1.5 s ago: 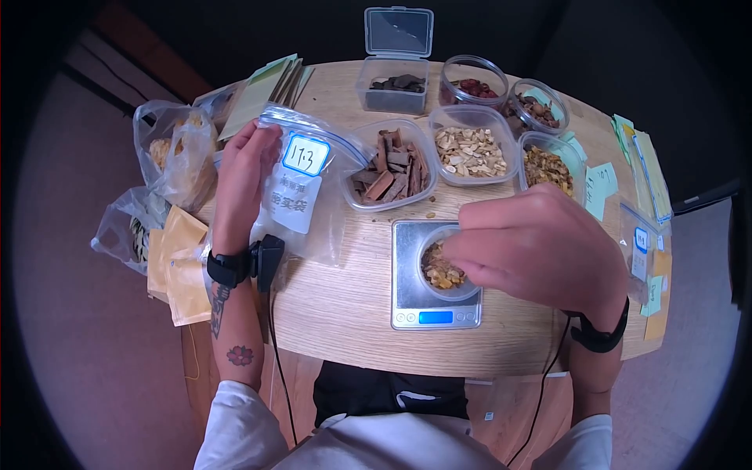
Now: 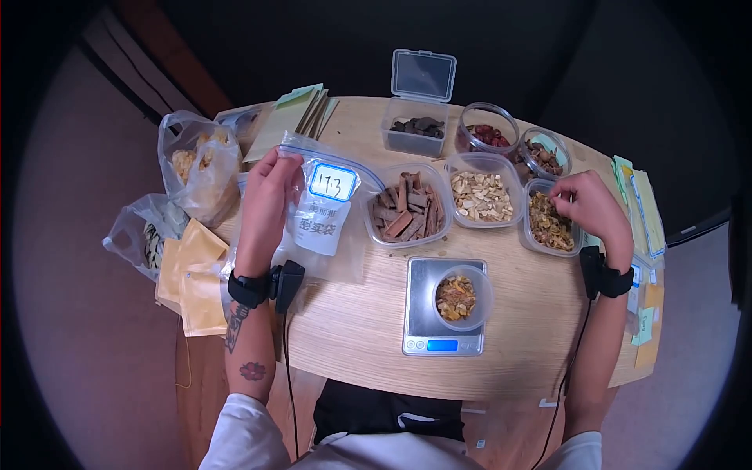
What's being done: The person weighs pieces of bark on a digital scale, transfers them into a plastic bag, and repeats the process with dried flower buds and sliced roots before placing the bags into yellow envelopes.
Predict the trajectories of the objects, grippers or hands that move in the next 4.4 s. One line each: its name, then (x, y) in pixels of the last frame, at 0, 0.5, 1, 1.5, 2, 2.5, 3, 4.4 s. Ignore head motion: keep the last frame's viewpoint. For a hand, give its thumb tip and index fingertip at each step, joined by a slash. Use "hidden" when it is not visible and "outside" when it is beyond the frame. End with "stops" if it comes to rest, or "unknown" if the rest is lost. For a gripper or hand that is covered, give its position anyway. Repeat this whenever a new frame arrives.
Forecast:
clear zip bag labelled 17.3: (325, 211) (323, 210) (316, 200) (365, 172) (373, 162) (327, 186) (293, 222) (367, 247)
left hand: (294, 154)/(303, 157) (284, 152)/(293, 151) (268, 148)/(280, 144) (284, 155)/(293, 133) (327, 196)/(322, 183) (287, 265)/(312, 166) (222, 305)/(284, 112) (332, 351)/(362, 161)
right hand: (560, 201)/(558, 197) (556, 193)/(559, 194) (567, 199)/(572, 202) (522, 196)/(513, 178) (416, 175)/(426, 90) (397, 209)/(344, 129) (379, 236)/(315, 206) (472, 347)/(496, 264)

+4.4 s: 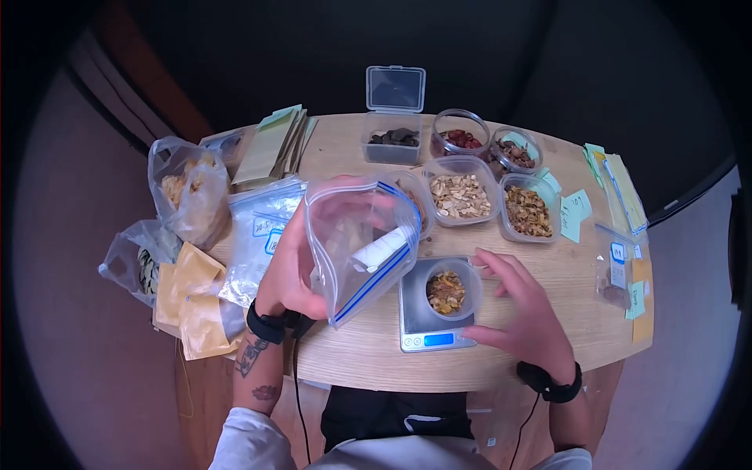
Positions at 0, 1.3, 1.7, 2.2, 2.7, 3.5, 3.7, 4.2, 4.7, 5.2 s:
clear zip bag labelled 17.3: (362, 244) (379, 261) (350, 247) (347, 272) (355, 250) (315, 254) (290, 255) (269, 423) (321, 352) (316, 365)
small clear plastic cup: (452, 289) (457, 261) (411, 233) (367, 227) (433, 221) (453, 274) (447, 289) stops
portion of dried flower buds: (445, 293) (466, 264) (411, 248) (384, 248) (363, 248) hidden hidden hidden (349, 386) hidden
left hand: (339, 343)/(350, 170) (374, 319)/(385, 196) (359, 313)/(363, 183) (341, 321)/(357, 182) (343, 324)/(352, 173) (292, 219)/(310, 168) (260, 197)/(282, 163) (243, 357)/(251, 343) (275, 333)/(271, 315) (256, 338)/(268, 337)
right hand: (468, 333)/(480, 253) (442, 316)/(467, 211) (389, 287)/(378, 179) (371, 267)/(324, 169) (426, 289)/(394, 159) (453, 311)/(477, 294) (444, 329)/(463, 309) (344, 391)/(372, 304) (334, 368)/(343, 340) (368, 360)/(375, 361)

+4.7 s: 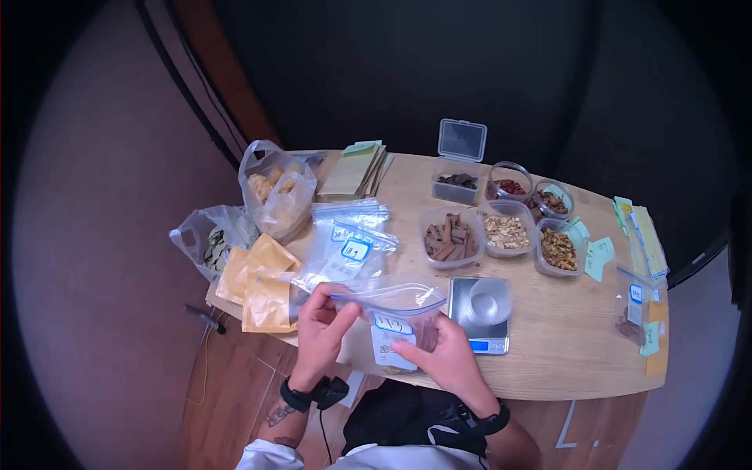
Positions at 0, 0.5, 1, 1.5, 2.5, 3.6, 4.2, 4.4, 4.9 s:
clear zip bag labelled 17.3: (388, 329) (383, 337) (383, 352) (386, 369) (418, 444) (485, 420) (509, 401) (520, 413) (550, 385)
portion of dried flower buds: (399, 368) hidden hidden hidden hidden hidden (511, 389) (552, 378) (603, 360)
left hand: (355, 306)/(352, 294) (338, 308)/(345, 311) (342, 334)/(340, 329) (369, 364)/(368, 355) (359, 451)/(337, 436) (418, 446)/(435, 443) (453, 422)/(416, 406) (467, 416)/(422, 398) (533, 387)/(502, 385)
right hand: (396, 343)/(406, 324) (427, 336)/(431, 340) (436, 342)/(438, 338) (407, 370)/(412, 362) (463, 453)/(472, 448) (478, 451)/(477, 447) (526, 431)/(549, 422) (538, 416)/(566, 412) (545, 380)/(540, 374)

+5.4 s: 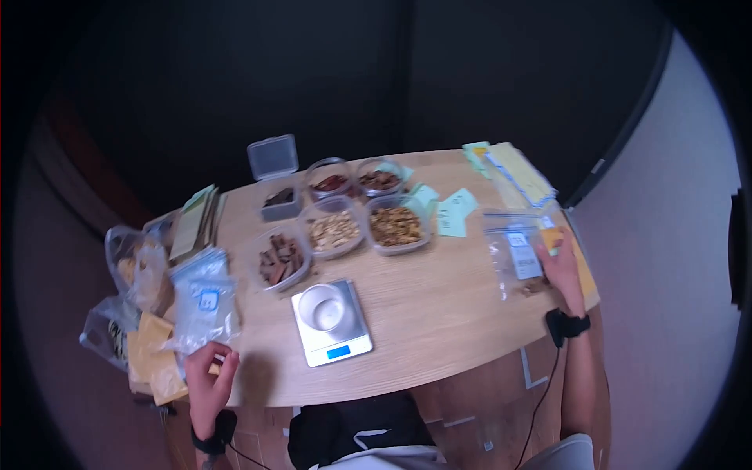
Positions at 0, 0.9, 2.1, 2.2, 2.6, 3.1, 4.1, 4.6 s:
clear zip bag labelled 17.3: (519, 256) (496, 232) stops
clear zip bag labelled 18 g: (206, 315) (210, 329) (256, 386) (256, 385) (239, 406) (250, 418) (279, 436) (263, 416)
portion of dried flower buds: (531, 287) (516, 263) stops
left hand: (233, 352)/(228, 358) (241, 370)/(228, 365) (248, 426)/(242, 423) (244, 422)/(239, 417) (250, 426)/(243, 422) (261, 429)/(260, 436) outside/(258, 411) (292, 451)/(231, 385)
right hand: (539, 248)/(556, 233) (442, 322)/(444, 325) (286, 396)/(278, 399) (286, 397)/(280, 400) (269, 424)/(271, 419) (276, 433)/(284, 435) (283, 443)/(289, 430) (384, 342)/(370, 331)

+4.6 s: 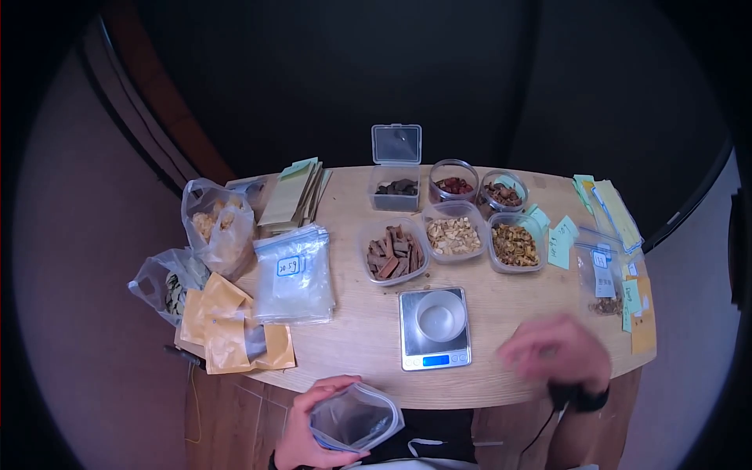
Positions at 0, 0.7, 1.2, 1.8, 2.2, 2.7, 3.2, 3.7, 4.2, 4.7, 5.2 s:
clear zip bag labelled 18 g: (355, 419) (334, 401) (339, 401) (339, 407) (333, 403) (324, 374) (334, 365) (354, 359) stops
pinch of pale sliced roots: hidden hidden (453, 224) (462, 251) (451, 295) (443, 312) (438, 320) stops
left hand: (371, 457)/(333, 386) (358, 438)/(302, 367) (361, 437)/(313, 371) (361, 438)/(312, 377) (359, 436)/(299, 373) (334, 365)/(293, 356) (342, 340)/(302, 326) (301, 331)/(294, 317) (314, 363)/(315, 365) (324, 363)/(322, 362) (323, 361)/(320, 364)
right hand: (511, 366)/(499, 352) (449, 254)/(434, 228) (449, 230)/(444, 220) (452, 249)/(444, 243) (436, 305)/(429, 297) (439, 319)/(431, 306) (440, 317)/(434, 305) (444, 298)/(443, 290) (459, 232)/(462, 206) (447, 249)/(440, 229) (447, 226)/(446, 216)

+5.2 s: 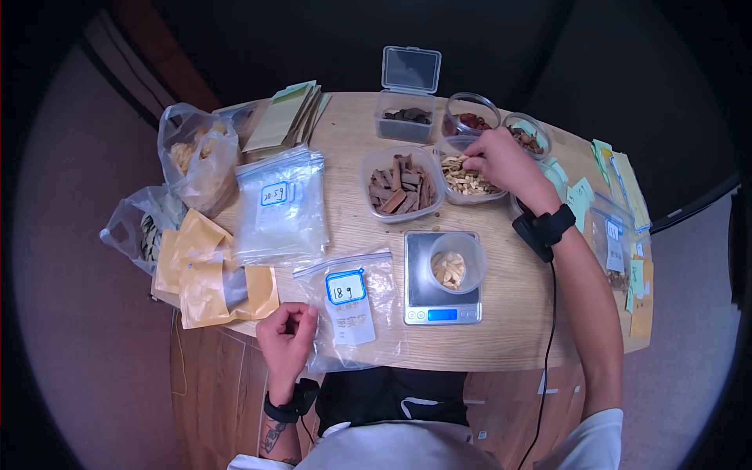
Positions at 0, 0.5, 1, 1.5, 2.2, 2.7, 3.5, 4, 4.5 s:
pinch of pale sliced roots: (468, 161) (473, 151) (488, 204) (449, 260) (449, 271) hidden hidden hidden hidden
pinch of pale sliced roots: hidden hidden hidden hidden hidden hidden (477, 153) (477, 227) (476, 242)
right hand: (466, 162)/(464, 152) (472, 157)/(472, 153) (474, 193)/(468, 193) (450, 262)/(448, 248) (467, 235)/(462, 229) (471, 182)/(469, 159) (476, 161)/(472, 154) (477, 240)/(473, 221) (472, 250)/(469, 237)

